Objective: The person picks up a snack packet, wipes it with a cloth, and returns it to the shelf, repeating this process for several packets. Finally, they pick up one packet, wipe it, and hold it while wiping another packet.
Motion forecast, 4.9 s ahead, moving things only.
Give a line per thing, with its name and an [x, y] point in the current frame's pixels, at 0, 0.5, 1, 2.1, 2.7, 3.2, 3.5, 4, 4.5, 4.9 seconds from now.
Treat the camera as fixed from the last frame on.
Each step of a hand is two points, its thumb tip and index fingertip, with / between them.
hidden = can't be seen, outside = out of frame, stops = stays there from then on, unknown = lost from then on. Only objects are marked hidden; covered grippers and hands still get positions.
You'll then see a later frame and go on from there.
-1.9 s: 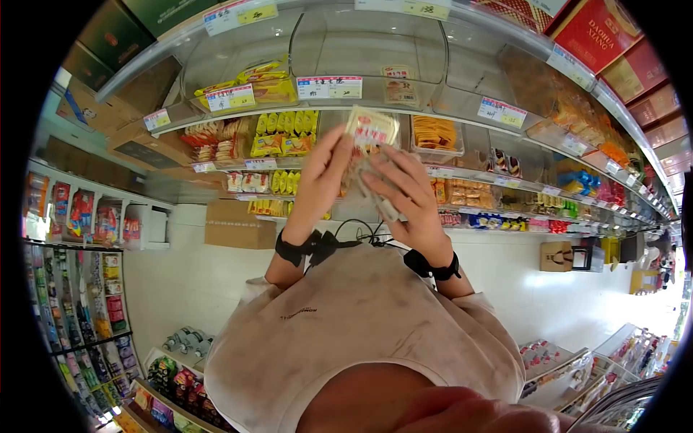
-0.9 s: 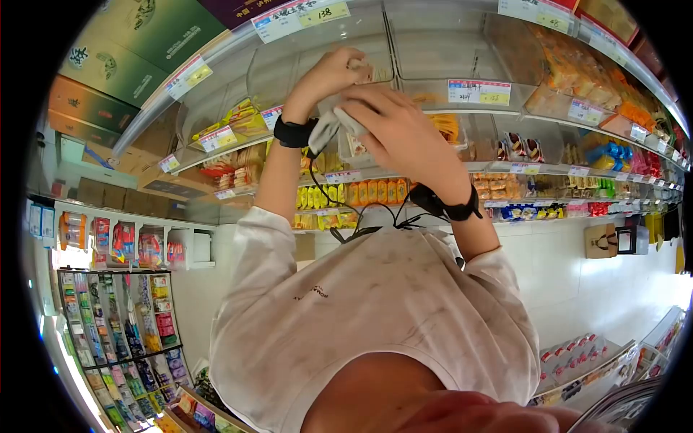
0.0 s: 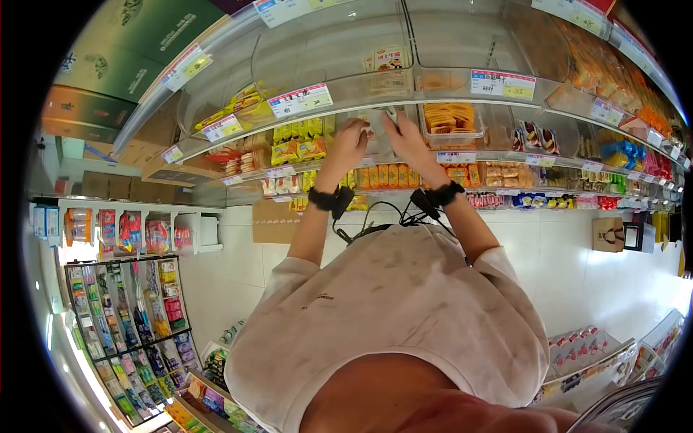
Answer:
grey cleaning cloth: [383, 121] [372, 115] [412, 113] [327, 182] [353, 168] [364, 178] [387, 165] [356, 222] [396, 224] [391, 218]
cream snack packet with red print: hidden hidden hidden [312, 185] [343, 191] [373, 197] [393, 201] [341, 173] [371, 179] [358, 166]
left hand: [367, 133]/[368, 127] [373, 130]/[370, 127] [372, 130]/[369, 124] [296, 181]/[317, 160] [333, 176]/[373, 155] [344, 168]/[381, 151] [364, 174]/[401, 159] [311, 169]/[343, 154] [339, 166]/[363, 163] [373, 173]/[373, 153]
right hand: [382, 120]/[385, 117] [373, 114]/[381, 114] [403, 114]/[405, 112] [326, 196]/[333, 167] [362, 178]/[357, 151] [377, 196]/[367, 168] [394, 179]/[391, 152] [379, 232]/[366, 211] [386, 208]/[387, 202] [380, 212]/[380, 196]

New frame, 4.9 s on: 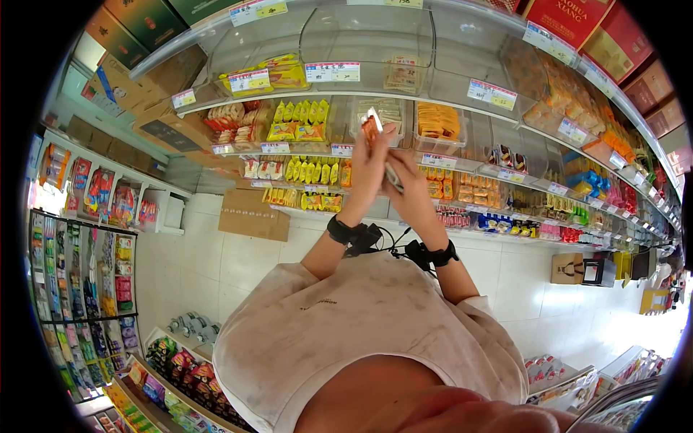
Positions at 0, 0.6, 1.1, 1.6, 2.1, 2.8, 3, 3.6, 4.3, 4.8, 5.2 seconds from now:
grey cleaning cloth: [392, 178] [374, 178] [408, 169] [401, 170] [434, 145] [447, 167] [472, 164] [456, 170] [403, 168] [367, 173] [362, 173]
cream snack packet with red print: [372, 130] [362, 136] [379, 142] [411, 133] [416, 170] [412, 181] [421, 166] [424, 175] [395, 165] [356, 154] [352, 163]
left hand: [386, 135]/[385, 124] [348, 124]/[374, 115] [371, 130]/[384, 128] [385, 136]/[403, 126] [423, 173]/[426, 151] [413, 177]/[416, 168] [417, 170]/[415, 162] [422, 178]/[412, 178] [388, 169]/[394, 172] [338, 158]/[345, 156] [325, 170]/[330, 166]
right hand: [383, 171]/[386, 157] [371, 182]/[365, 159] [394, 166]/[396, 150] [390, 178]/[405, 139] [427, 145]/[432, 128] [432, 164]/[435, 158] [468, 149]/[465, 147] [444, 159]/[441, 156] [393, 175]/[402, 150] [364, 170]/[368, 155] [339, 171]/[350, 159]

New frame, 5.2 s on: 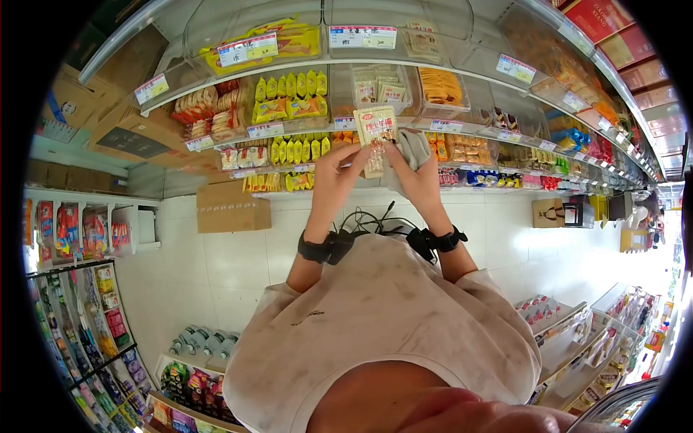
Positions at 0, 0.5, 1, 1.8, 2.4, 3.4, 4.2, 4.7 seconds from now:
grey cleaning cloth: [412, 150] [438, 115] [452, 43] [486, 67] [431, 96] [382, 88] [395, 86] [406, 104]
cream snack packet with red print: [376, 137] [390, 119] [413, 14] [424, 27] [422, 32] stops
left hand: [367, 150]/[369, 144] [376, 127]/[378, 123] [414, 28]/[412, 27] [437, 29]/[422, 10] [401, 96]/[399, 99] [377, 80]/[383, 84] [371, 73]/[374, 73] [376, 77]/[377, 77]
right hand: [386, 149]/[393, 135] [412, 111]/[425, 84] [436, 54]/[464, 15] [475, 68]/[482, 47] [424, 98]/[420, 99] [377, 95]/[387, 84] [390, 89]/[390, 83] [393, 100]/[389, 104]

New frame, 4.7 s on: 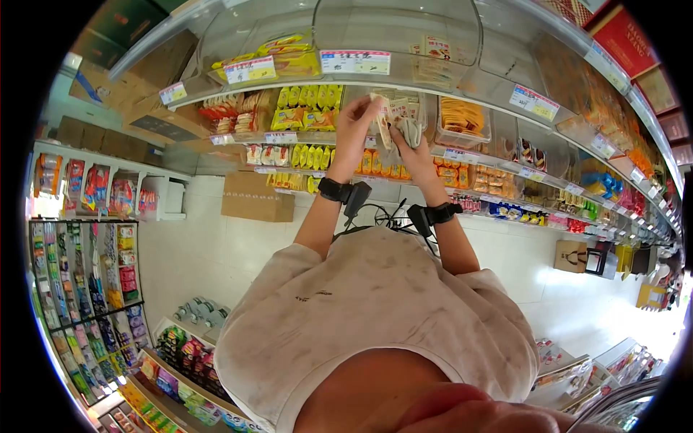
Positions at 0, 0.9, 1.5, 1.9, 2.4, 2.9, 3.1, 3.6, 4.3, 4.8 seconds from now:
grey cleaning cloth: [408, 132] [387, 167] [511, 200] [563, 243] [542, 255] [437, 277] [435, 245] [376, 280] [361, 277] [508, 217]
cream snack packet with red print: [383, 119] [442, 170] [482, 213] [536, 236] [519, 237] [445, 230] [384, 233] [335, 249] [362, 227] [480, 232]
left hand: [376, 102]/[380, 101] [365, 160]/[392, 152] [497, 204]/[504, 190] [547, 237]/[547, 232] [528, 242]/[526, 236] [429, 231]/[448, 225] [371, 239]/[387, 227] [318, 250]/[324, 256] [321, 232]/[358, 216] [489, 245]/[485, 231]
right hand: [394, 127]/[391, 130] [375, 168]/[379, 141] [499, 201]/[518, 184] [558, 239]/[559, 227] [542, 253]/[541, 241] [435, 277]/[438, 259] [423, 245]/[437, 224] [357, 270]/[364, 260] [346, 278]/[348, 247] [497, 209]/[497, 194]

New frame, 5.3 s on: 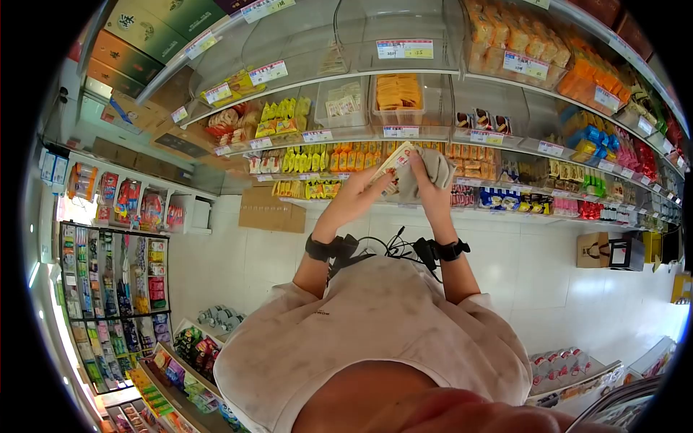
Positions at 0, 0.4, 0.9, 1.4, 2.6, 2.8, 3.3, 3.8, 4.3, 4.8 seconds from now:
grey cleaning cloth: [426, 172] [385, 158] [303, 145] [299, 117] [300, 64] [304, 68] [346, 108] [345, 101] [337, 97] [329, 110]
cream snack packet with red print: [394, 166] [368, 161] [302, 150] [308, 117] [333, 42] [338, 47] stops
cream snack packet with red print: hidden hidden hidden hidden hidden hidden hidden hidden [331, 100] [305, 108]
left hand: [390, 180]/[394, 173] [353, 181]/[355, 148] [272, 163]/[276, 159] [268, 134]/[265, 115] [307, 35]/[314, 33] [321, 43]/[320, 51] [304, 119]/[311, 118] [332, 105]/[337, 108] [332, 100]/[334, 97] [302, 109]/[309, 106]
right hand: [413, 158]/[415, 157] [379, 146]/[378, 142] [289, 134]/[298, 135] [280, 109]/[288, 108] [315, 71]/[304, 51] [320, 74]/[307, 52] [334, 110]/[341, 109] [338, 98]/[347, 100] [340, 104]/[340, 88] [328, 93]/[333, 91]

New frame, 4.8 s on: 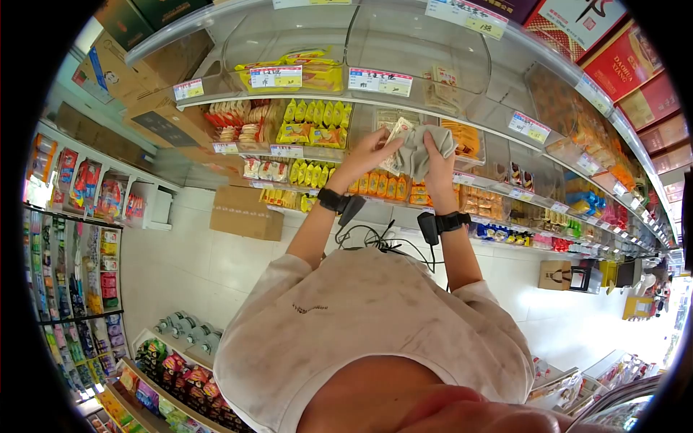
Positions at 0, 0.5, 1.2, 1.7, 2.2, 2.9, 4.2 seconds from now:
grey cleaning cloth: [423, 149] [402, 171] [454, 207] [520, 253] [508, 249] [501, 277] [369, 192]
cream snack packet with red print: [397, 139] [368, 166] [431, 240] [491, 236] [503, 277] [503, 235] [347, 187]
left hand: [400, 142]/[396, 135] [357, 165]/[370, 158] [437, 232]/[445, 211] [482, 236]/[474, 223] [521, 280]/[515, 261] [494, 238]/[501, 233] [336, 207]/[342, 194]
right hand: [431, 132]/[429, 129] [394, 173]/[409, 151] [456, 202]/[443, 194] [509, 248]/[520, 236] [504, 250]/[499, 235] [486, 290]/[502, 257] [356, 196]/[362, 165]

